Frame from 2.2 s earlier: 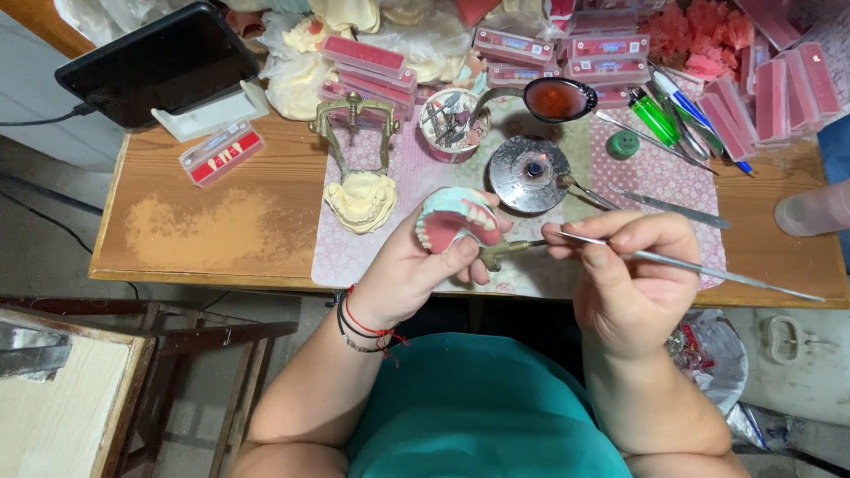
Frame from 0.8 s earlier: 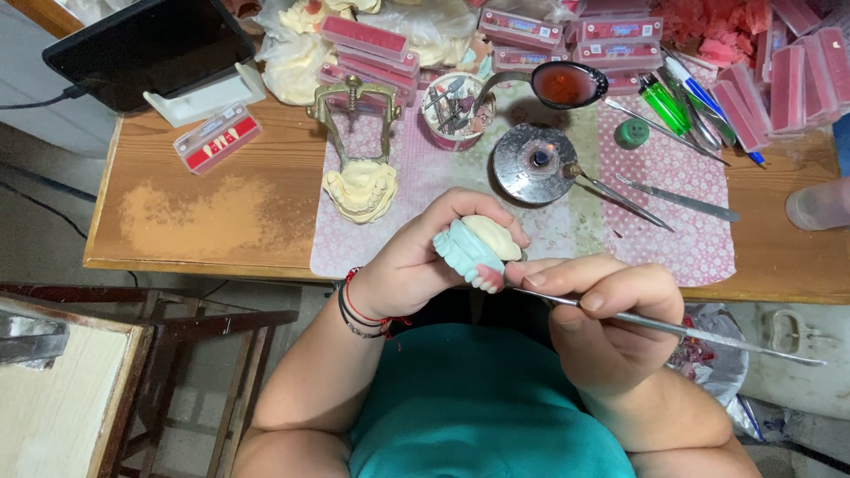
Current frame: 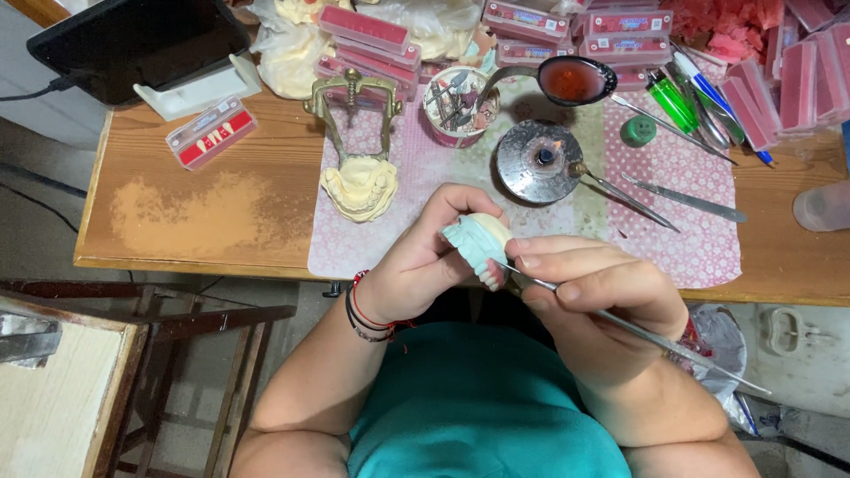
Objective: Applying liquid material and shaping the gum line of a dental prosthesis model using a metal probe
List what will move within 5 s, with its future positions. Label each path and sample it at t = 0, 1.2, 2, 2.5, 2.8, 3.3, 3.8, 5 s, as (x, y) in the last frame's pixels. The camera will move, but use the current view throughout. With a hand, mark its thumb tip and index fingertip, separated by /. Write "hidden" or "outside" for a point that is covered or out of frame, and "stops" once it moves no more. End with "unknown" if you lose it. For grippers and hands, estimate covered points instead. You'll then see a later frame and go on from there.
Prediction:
dental model with pink wax denture on brass mount: (478, 246) (473, 247) (469, 241) (478, 219) (480, 219) (474, 214) (463, 220) (426, 240)
long metal wax spatula: (627, 325) (619, 331) (677, 277) (742, 50) (744, 47) (765, 105) (722, 236) (609, 303)
left hand: (476, 259)/(490, 214) (474, 262)/(485, 218) (467, 259)/(479, 210) (476, 227)/(488, 189) (476, 229)/(489, 188) (469, 224)/(484, 207) (461, 236)/(487, 175) (450, 233)/(425, 201)
right hand: (533, 295)/(572, 298) (522, 295)/(561, 302) (606, 248)/(651, 252) (640, 70)/(684, 57) (645, 59)/(689, 57) (701, 98)/(743, 94) (638, 210)/(672, 213) (512, 273)/(543, 274)

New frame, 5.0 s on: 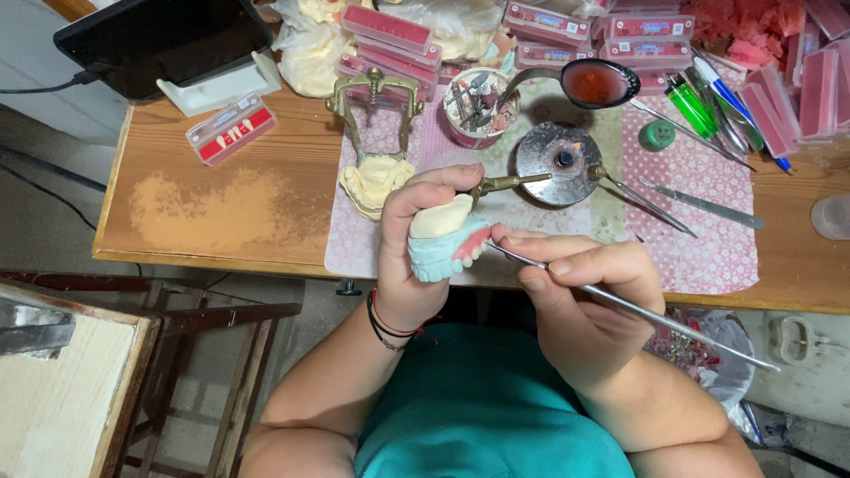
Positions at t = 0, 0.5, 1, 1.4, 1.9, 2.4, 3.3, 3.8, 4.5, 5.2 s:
long metal wax spatula: (631, 307) (629, 311) (662, 277) (663, 288) (667, 290) (666, 296) (673, 277) (667, 296) (672, 290) (771, 43)
left hand: (470, 234)/(446, 201) (478, 234)/(446, 202) (483, 240)/(452, 204) (478, 242)/(455, 205) (474, 242)/(453, 208) (475, 242)/(451, 206) (484, 238)/(455, 203) (481, 236)/(457, 202) (476, 235)/(457, 203) (490, 228)/(456, 192)
right hand: (533, 275)/(564, 276) (528, 281)/(556, 281) (547, 265)/(580, 261) (539, 270)/(575, 269) (538, 269)/(571, 270) (531, 281)/(566, 274) (544, 267)/(578, 264) (535, 274)/(565, 273) (540, 269)/(568, 272) (665, 67)/(709, 57)

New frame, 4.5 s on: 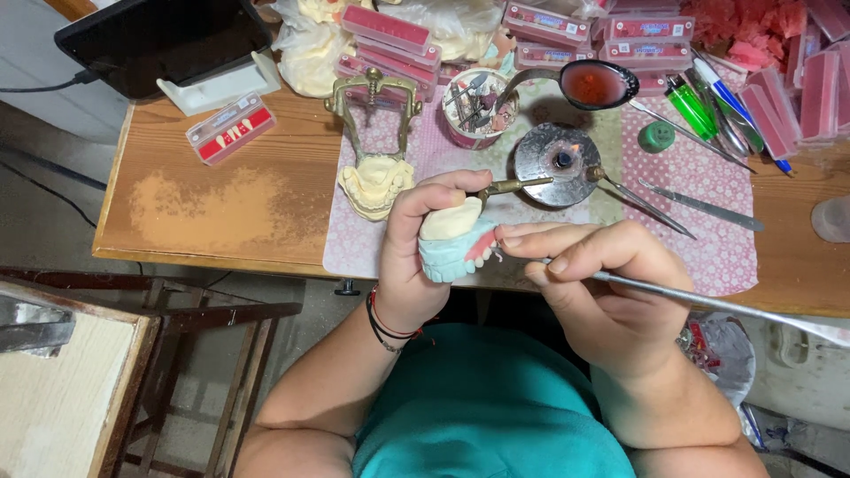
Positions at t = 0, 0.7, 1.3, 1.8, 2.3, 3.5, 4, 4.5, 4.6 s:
long metal wax spatula: (668, 292) (770, 46) (777, 29) (777, 41) (671, 281) (652, 303) (657, 300) stops
left hand: (473, 237)/(455, 204) (488, 229)/(454, 194) (492, 229)/(457, 191) (492, 230)/(457, 192) (490, 238)/(460, 201) (488, 235)/(455, 201) (476, 231)/(457, 199) stops
right hand: (537, 271)/(564, 274) (664, 69)/(708, 59) (676, 66)/(707, 53) (700, 63)/(736, 46) (542, 273)/(580, 267) (530, 275)/(566, 273) stops

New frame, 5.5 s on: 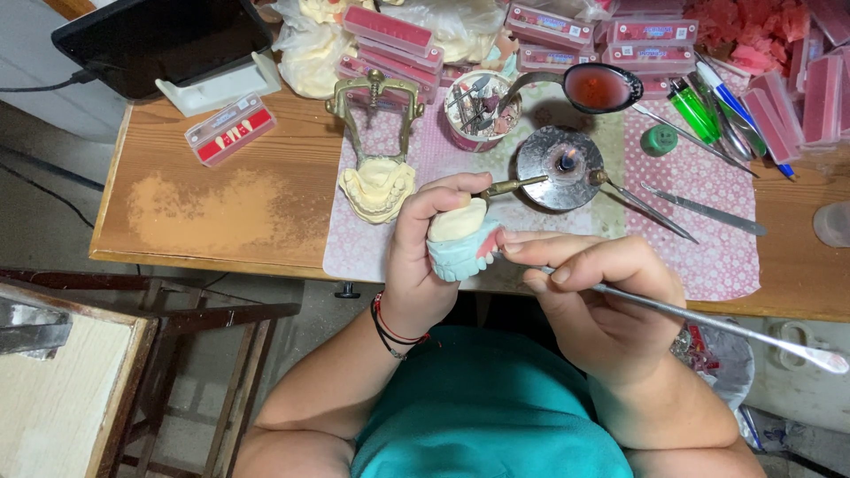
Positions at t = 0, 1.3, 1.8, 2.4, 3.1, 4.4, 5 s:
dental model with pink wax denture on brass mount: (462, 242) (463, 242) (462, 241) (457, 233) (460, 221) (527, 228) (531, 237)
long metal wax spatula: (671, 309) (681, 260) (677, 269) (798, 132) (786, 15) (693, 184) (695, 184)
left hand: (488, 241)/(460, 205) (481, 239)/(462, 208) (488, 240)/(463, 206) (489, 234)/(459, 197) (481, 231)/(461, 188) (535, 269)/(518, 192) (537, 273)/(522, 199)
right hand: (535, 280)/(568, 285) (540, 265)/(582, 257) (533, 264)/(574, 261) (682, 126)/(743, 123) (681, 62)/(718, 46) (712, 191)/(708, 175) (721, 190)/(722, 175)

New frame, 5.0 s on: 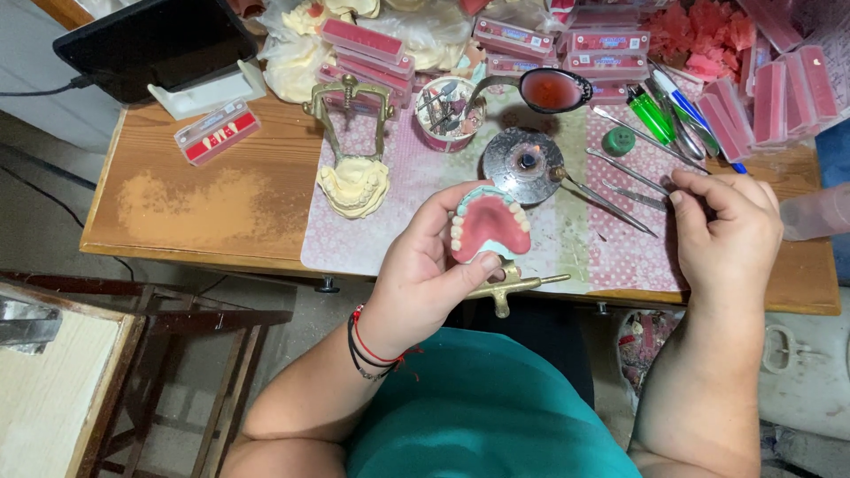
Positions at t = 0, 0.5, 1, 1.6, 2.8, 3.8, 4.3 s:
dental model with pink wax denture on brass mount: (489, 226) (494, 227) (497, 227) (472, 214) (436, 229) (420, 216) (435, 224)
long metal wax spatula: (653, 183) (651, 184) (651, 184) (596, 151) stops
pointed metal wax carver: (610, 206) (610, 206) (610, 206) (607, 203) (628, 173) (630, 178) (624, 179)
left hand: (495, 259)/(482, 191) (497, 258)/(488, 191) (500, 257)/(494, 190) (486, 242)/(456, 190) (473, 254)/(458, 195) (467, 253)/(432, 188) (469, 235)/(444, 184)
right hand: (678, 190)/(678, 174) (676, 192)/(675, 179) (676, 192)/(675, 179) (607, 216)/(619, 217) (623, 158)/(609, 158) (627, 166)/(616, 167) (630, 166)/(613, 169)

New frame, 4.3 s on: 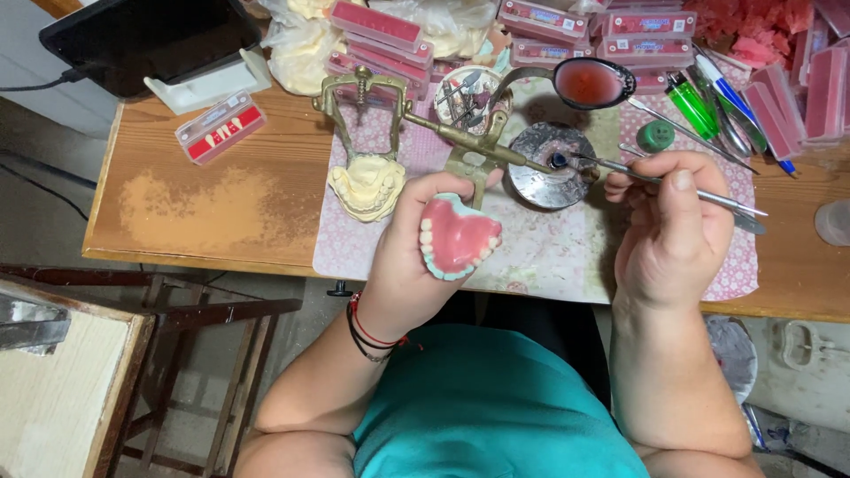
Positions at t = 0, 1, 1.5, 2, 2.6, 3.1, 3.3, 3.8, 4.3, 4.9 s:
pointed metal wax carver: (668, 185) (668, 187) (691, 148) (687, 175) (662, 181) (603, 280) (592, 284) (587, 288) (594, 288) (692, 217)
left hand: (494, 248)/(469, 194) (489, 224)/(461, 186) (485, 224)/(460, 182) (482, 228)/(454, 181) (484, 227)/(458, 187) (482, 230)/(455, 187) stops
right hand: (677, 171)/(654, 171) (674, 174)/(652, 173) (696, 132)/(683, 129) (695, 158)/(677, 162) (668, 165)/(653, 168) (616, 288)/(586, 269) (602, 293)/(574, 277) (593, 297)/(567, 279) (602, 303)/(578, 283) (700, 204)/(679, 191)

